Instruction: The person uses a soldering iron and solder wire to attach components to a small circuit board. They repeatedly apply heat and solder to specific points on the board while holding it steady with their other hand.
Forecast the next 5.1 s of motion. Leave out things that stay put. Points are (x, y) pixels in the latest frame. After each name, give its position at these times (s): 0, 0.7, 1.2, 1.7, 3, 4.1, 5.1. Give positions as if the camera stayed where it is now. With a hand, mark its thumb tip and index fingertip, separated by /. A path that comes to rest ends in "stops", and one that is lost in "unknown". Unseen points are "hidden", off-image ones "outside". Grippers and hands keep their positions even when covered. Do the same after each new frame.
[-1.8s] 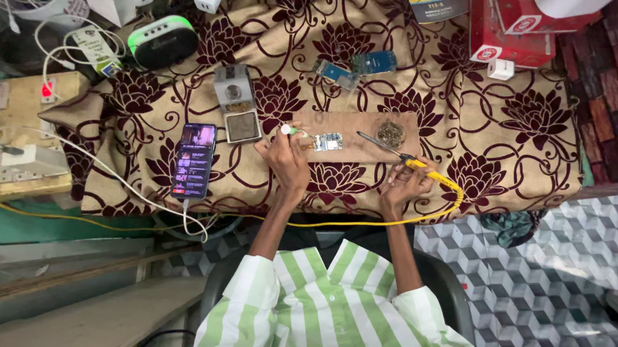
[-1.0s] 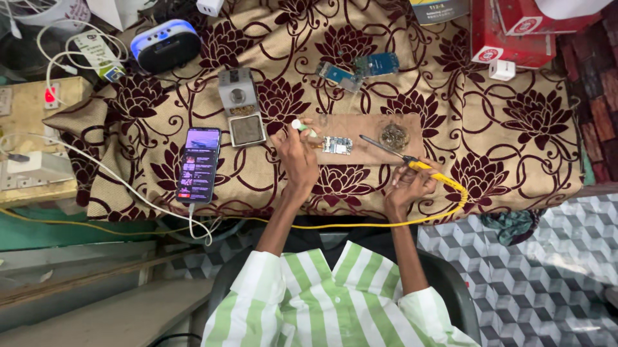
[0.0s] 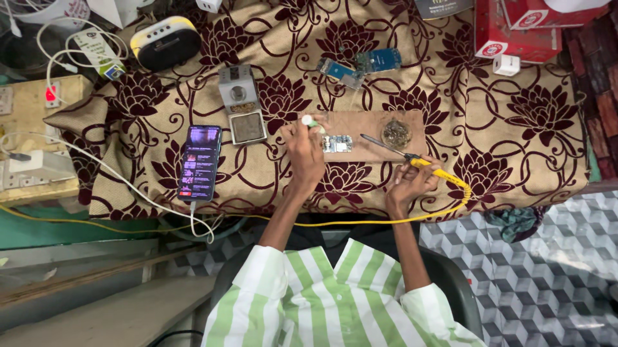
green screwdriver with white cap: (312, 122) (311, 127) (314, 138) (315, 138) (323, 138) stops
left hand: (316, 129)/(319, 122) (313, 138)/(317, 122) (317, 142)/(320, 134) (316, 137)/(322, 131) (321, 140)/(327, 129) (321, 140)/(326, 129) (320, 144)/(327, 138)
right hand: (438, 166)/(422, 161) (438, 163)/(426, 159) (443, 154)/(425, 156) (440, 158)/(423, 159) (441, 154)/(425, 156) stops

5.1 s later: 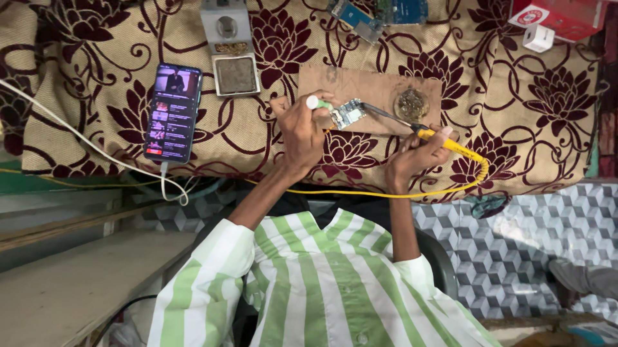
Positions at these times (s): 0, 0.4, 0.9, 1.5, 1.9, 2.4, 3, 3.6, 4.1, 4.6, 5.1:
yellow soldering iron: (421, 130) (419, 133) (421, 133) (421, 135) (417, 133) (416, 132) (416, 132) (415, 133) (471, 164) (456, 147) (469, 142)
green screwdriver with white cap: (320, 104) (332, 113) (320, 101) (315, 100) (319, 101) (319, 102) (318, 101) (316, 97) (316, 100) (317, 98) (316, 90)
left hand: (318, 106)/(328, 101) (330, 111)/(341, 107) (321, 104)/(328, 100) (312, 100)/(325, 93) (314, 102)/(327, 94) (315, 101)/(327, 94) (314, 101)/(325, 94) (313, 101)/(324, 91) (307, 109)/(325, 92) (313, 106)/(326, 93) (316, 99)/(325, 85)
right hand: (449, 133)/(430, 133) (449, 135)/(428, 133) (451, 137)/(431, 134) (451, 141)/(429, 138) (446, 134)/(425, 133) (444, 133)/(424, 134) (444, 132)/(425, 132) (444, 136)/(424, 132) (489, 180)/(482, 167) (467, 154)/(465, 148) (504, 149)/(483, 145)

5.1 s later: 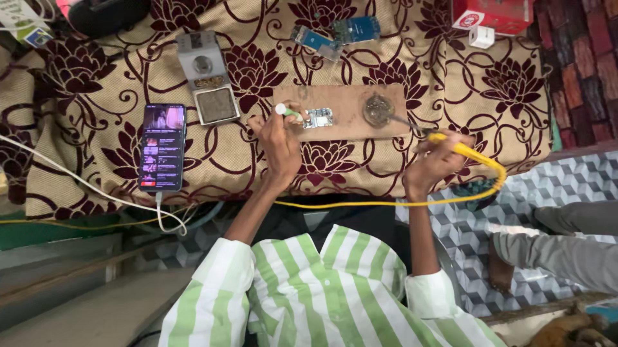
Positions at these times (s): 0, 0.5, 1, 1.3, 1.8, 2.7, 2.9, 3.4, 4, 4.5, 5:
yellow soldering iron: (431, 135) (385, 132) (385, 137) (384, 135) (381, 135) (366, 108) (364, 98) (366, 106) (379, 129) (400, 151) (406, 159)
green screwdriver with white cap: (287, 111) (284, 113) (282, 116) (284, 114) (285, 113) (289, 114) (288, 113) (288, 113) (286, 119) (290, 126) (288, 107)
small circuit board with silver shields: (319, 118) (316, 119) (316, 119) (319, 118) (317, 117) (317, 117) (317, 116) (317, 117) (312, 120) (330, 119) (305, 117)
left hand: (288, 118)/(295, 105) (285, 124)/(291, 107) (280, 124)/(292, 105) (282, 127)/(292, 109) (284, 128)/(293, 108) (285, 125)/(296, 107) (287, 124)/(295, 108) (286, 126)/(294, 106) (286, 118)/(294, 110) (294, 128)/(297, 126) (288, 112)/(290, 102)
right hand: (460, 135)/(444, 136) (412, 132)/(394, 132) (409, 138)/(393, 141) (407, 135)/(393, 138) (404, 132)/(390, 135) (375, 93)/(373, 105) (374, 87)/(371, 93) (372, 91)/(373, 103) (395, 128)/(391, 135) (419, 157)/(413, 159) (429, 167)/(419, 167)

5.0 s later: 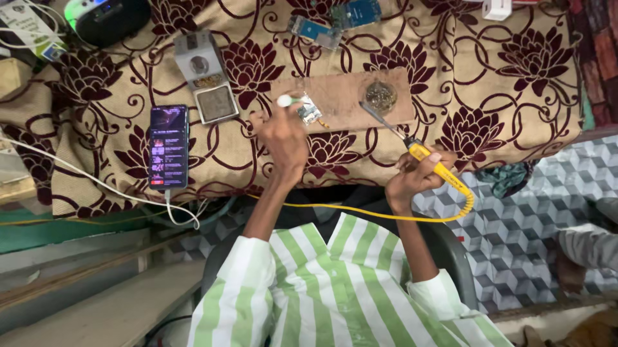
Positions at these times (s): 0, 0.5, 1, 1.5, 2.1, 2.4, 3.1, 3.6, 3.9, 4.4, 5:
yellow soldering iron: (415, 147) (419, 150) (418, 152) (412, 147) (407, 144) (390, 129) (378, 128) (376, 128) (374, 122) (378, 118) (418, 125)
green screwdriver with white cap: (290, 100) (303, 121) (291, 83) (302, 102) (295, 99) (293, 101) (300, 115) (291, 112) (292, 113) (295, 112) (271, 107)
small circuit board with silver shields: (307, 109) (320, 106) (316, 103) (325, 114) (322, 114) (319, 115) stops
left hand: (289, 105)/(292, 95) (305, 123)/(308, 118) (290, 86)/(289, 75) (296, 108)/(301, 93) (302, 103)/(301, 97) (294, 106)/(298, 104) (292, 127)/(300, 109) (288, 130)/(298, 106) (286, 130)/(295, 104) (288, 123)/(295, 106) (273, 110)/(277, 97)
right hand: (439, 155)/(430, 156) (443, 159)/(432, 153) (441, 159)/(431, 152) (438, 162)/(426, 147) (425, 153)/(418, 145) (391, 145)/(398, 131) (398, 132)/(390, 124) (396, 128)/(388, 128) (392, 116)/(387, 124) (399, 105)/(385, 116) (436, 124)/(430, 134)

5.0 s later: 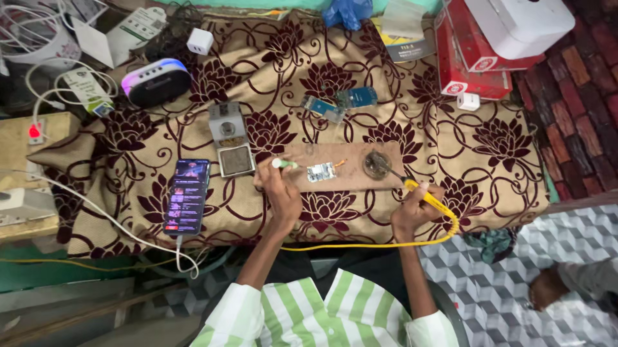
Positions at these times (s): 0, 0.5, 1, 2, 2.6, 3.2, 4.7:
yellow soldering iron: (409, 183) (412, 189) (405, 198) (384, 187) (390, 193) (389, 190) (364, 162)
green screwdriver with white cap: (283, 164) (313, 159) (290, 165) (304, 183) (302, 180) (305, 181) (308, 183)
left hand: (284, 166)/(289, 156) (304, 170)/(310, 154) (287, 165)/(296, 158) (304, 181)/(305, 174) (303, 177)/(305, 173) (301, 178)/(306, 171) (299, 183)/(307, 173)
right hand: (425, 183)/(420, 192) (431, 188)/(423, 198) (430, 197)/(416, 199) (409, 188)/(393, 188) (414, 193)/(398, 192) (414, 189)/(399, 190) (370, 149)/(376, 162)

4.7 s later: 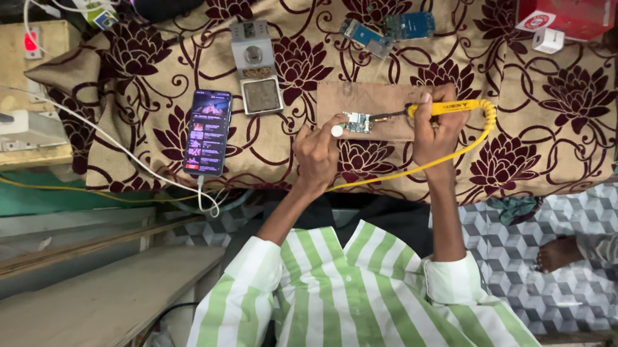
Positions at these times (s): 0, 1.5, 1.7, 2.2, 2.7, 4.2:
yellow soldering iron: (413, 111) (409, 117) (408, 116) (416, 126) (467, 160) (430, 148)
green screwdriver with white cap: (340, 129) (329, 108) (345, 113) (335, 121) (333, 122) (333, 126)
left hand: (330, 129)/(341, 117) (338, 111)/(325, 90) (350, 120)/(343, 103) (341, 122)/(335, 108) (341, 126)/(331, 110) (344, 129)/(329, 110)
right hand: (424, 94)/(427, 111) (418, 105)/(418, 120) (414, 105)/(415, 120) (430, 116)/(429, 128) (489, 168)/(478, 167) (457, 146)/(441, 149)

